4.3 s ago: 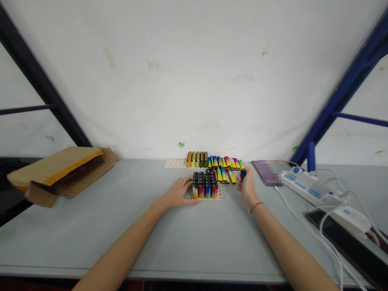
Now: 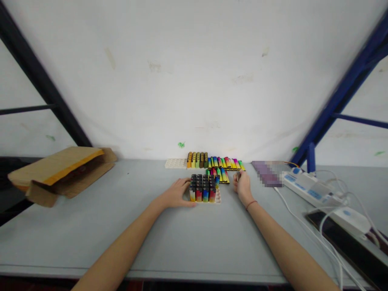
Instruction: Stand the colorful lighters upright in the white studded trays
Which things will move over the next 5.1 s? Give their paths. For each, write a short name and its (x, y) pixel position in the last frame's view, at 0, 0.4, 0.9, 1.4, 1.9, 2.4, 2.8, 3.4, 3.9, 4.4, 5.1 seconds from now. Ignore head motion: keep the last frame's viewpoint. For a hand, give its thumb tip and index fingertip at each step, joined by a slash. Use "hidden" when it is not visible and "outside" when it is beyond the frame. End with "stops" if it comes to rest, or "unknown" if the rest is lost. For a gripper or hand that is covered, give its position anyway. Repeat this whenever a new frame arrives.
grey and yellow lighter: (238, 176) (238, 178) (237, 177) (229, 181) (219, 184) stops
blue and yellow lighter: (219, 174) (219, 174) (219, 174) (219, 174) (219, 174) (219, 174) (223, 174) (234, 168) (237, 177) stops

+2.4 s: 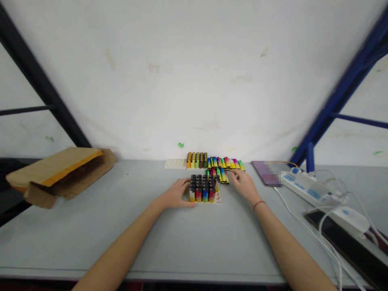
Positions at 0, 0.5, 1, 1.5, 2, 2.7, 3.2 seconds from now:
blue and yellow lighter: (219, 174) (222, 174) (234, 168) (237, 178) stops
right hand: (231, 173)/(228, 174) (225, 177)/(230, 182) (231, 173)/(234, 170) (238, 164)/(233, 175) (236, 168)/(235, 180) (239, 170)/(236, 180) (237, 167)/(234, 180)

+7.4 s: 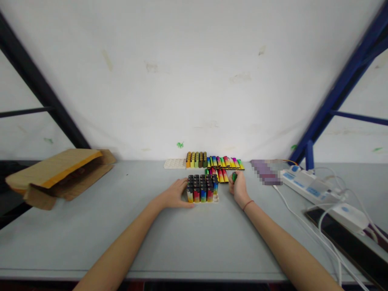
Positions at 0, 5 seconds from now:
green and yellow lighter: (234, 177) (216, 189)

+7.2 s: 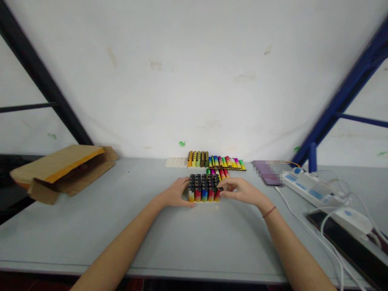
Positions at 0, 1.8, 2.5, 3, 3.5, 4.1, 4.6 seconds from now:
empty white studded tray: (176, 162) (202, 191) (200, 195) (201, 196) (203, 195) (213, 196) (214, 195)
red and yellow lighter: (218, 193) (186, 159) stops
red and yellow lighter: (227, 173) (227, 173) (227, 173) (227, 174) (234, 179) (236, 176) (245, 177)
right hand: (220, 193)/(218, 190) (207, 209)/(199, 200) (210, 201)/(206, 201) (226, 180)/(222, 178) (237, 182)/(232, 178) (234, 168)/(235, 175) (246, 171)/(245, 181)

